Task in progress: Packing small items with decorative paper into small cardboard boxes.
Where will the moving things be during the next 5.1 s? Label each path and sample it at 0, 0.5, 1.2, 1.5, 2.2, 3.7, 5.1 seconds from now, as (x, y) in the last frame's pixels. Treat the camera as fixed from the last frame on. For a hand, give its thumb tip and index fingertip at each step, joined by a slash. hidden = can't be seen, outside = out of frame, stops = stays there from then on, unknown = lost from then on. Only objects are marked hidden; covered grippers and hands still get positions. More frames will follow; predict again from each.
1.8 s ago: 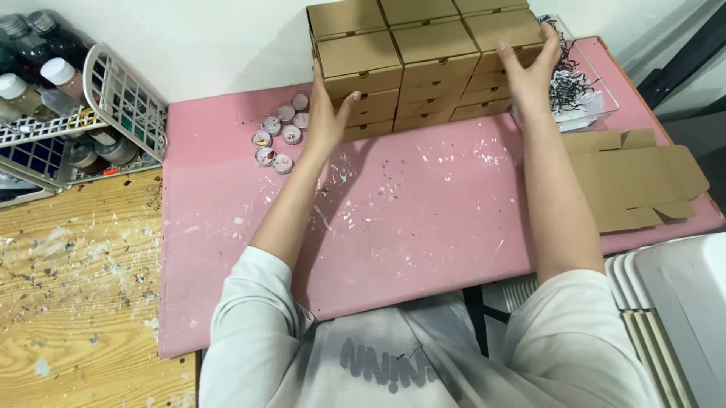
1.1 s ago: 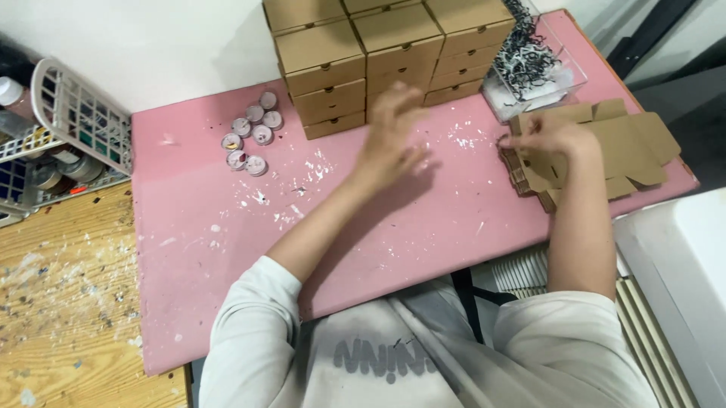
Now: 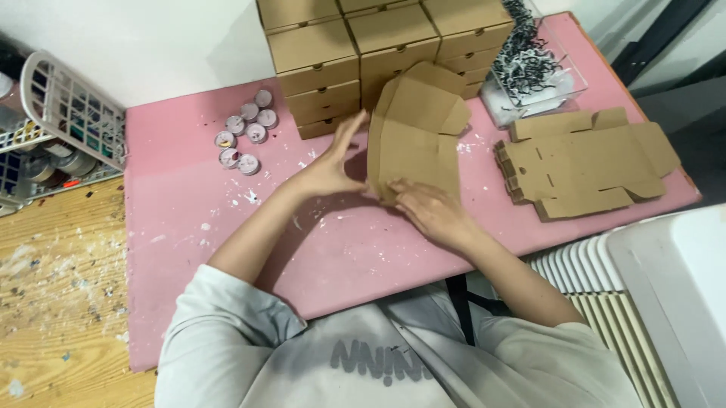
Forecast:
brown fold-up cardboard box: (417, 142) (420, 157) (419, 165) (409, 165) (397, 158) (396, 155) (400, 147)
left hand: (368, 184)/(360, 105) (382, 210)/(367, 137) (385, 207)/(375, 196) (384, 201)/(372, 172) (381, 191)/(368, 155) (383, 197)/(374, 200) (368, 95)/(340, 78)
right hand: (401, 205)/(399, 185) (406, 198)/(395, 172) (387, 157)/(371, 124) (448, 147)/(461, 145) (451, 189)/(430, 133) (409, 209)/(413, 202) (527, 56)/(557, 23)

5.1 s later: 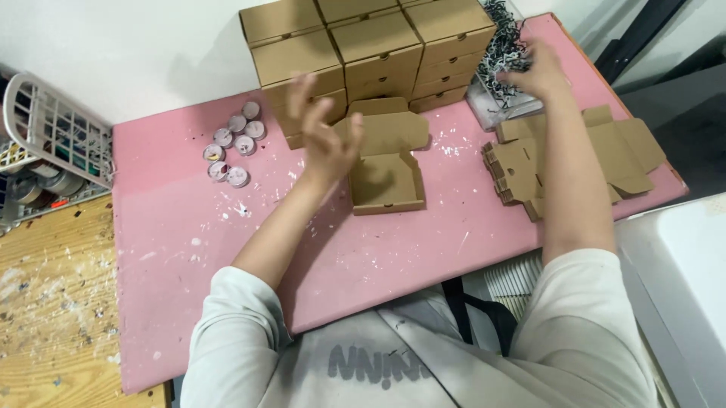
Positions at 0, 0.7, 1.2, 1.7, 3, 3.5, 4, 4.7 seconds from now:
brown fold-up cardboard box: (386, 164) (386, 164) (386, 164) (386, 164) (389, 167) (391, 167) (402, 165) (399, 167)
clump of black and white shredded paper: (506, 62) (522, 46) (442, 38) (402, 145) (396, 190) (396, 193) (415, 189) (408, 196)
left hand: (354, 113)/(326, 99) (518, 67)/(519, 27) (437, 55)/(442, 33) (397, 164)/(403, 150) (389, 185)/(377, 172) (373, 174)/(369, 163) (395, 192)/(393, 180) (385, 205)/(392, 190)
right hand: (509, 66)/(535, 34) (530, 55)/(540, 23) (526, 70)/(519, 72) (407, 161)/(391, 129) (403, 191)/(401, 168) (419, 179)/(409, 171) (506, 79)/(503, 71) (500, 89)/(507, 80)

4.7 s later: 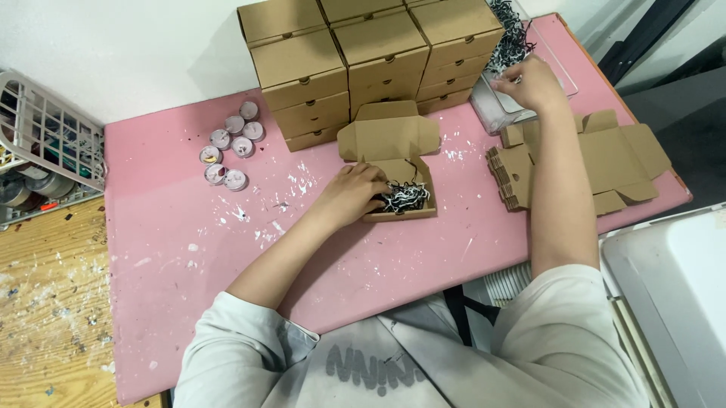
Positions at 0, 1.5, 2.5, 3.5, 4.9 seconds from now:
small clear plastic bag: hidden (508, 94) (406, 143) (322, 184) (213, 145)
lilac tealight candle: (235, 179) (235, 179) (235, 179) hidden (265, 190)
left hand: (381, 206)/(388, 191) (377, 206)/(384, 185) (363, 144)/(355, 96) (313, 160)/(308, 149) (214, 111)/(204, 111)
right hand: (496, 87)/(504, 78) (493, 95)/(502, 88) (415, 133)/(426, 91) (337, 163)/(329, 156) (270, 207)/(264, 181)

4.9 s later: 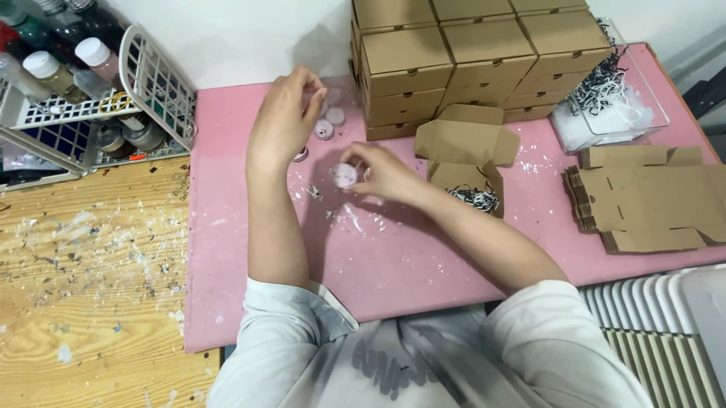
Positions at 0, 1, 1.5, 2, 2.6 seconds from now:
small clear plastic bag: (314, 122) (442, 200) (445, 179) (478, 134) (462, 193)
lilac tealight candle: (345, 175) (459, 157) (452, 184) (501, 151) (484, 198)
left hand: (324, 90)/(314, 89) (443, 178)/(440, 172) (447, 156)/(446, 152) (444, 135)/(435, 113) (453, 224)/(426, 158)
right hand: (346, 191)/(345, 165) (467, 166)/(459, 147) (463, 164)/(458, 142) (504, 133)/(503, 121) (469, 190)/(469, 164)

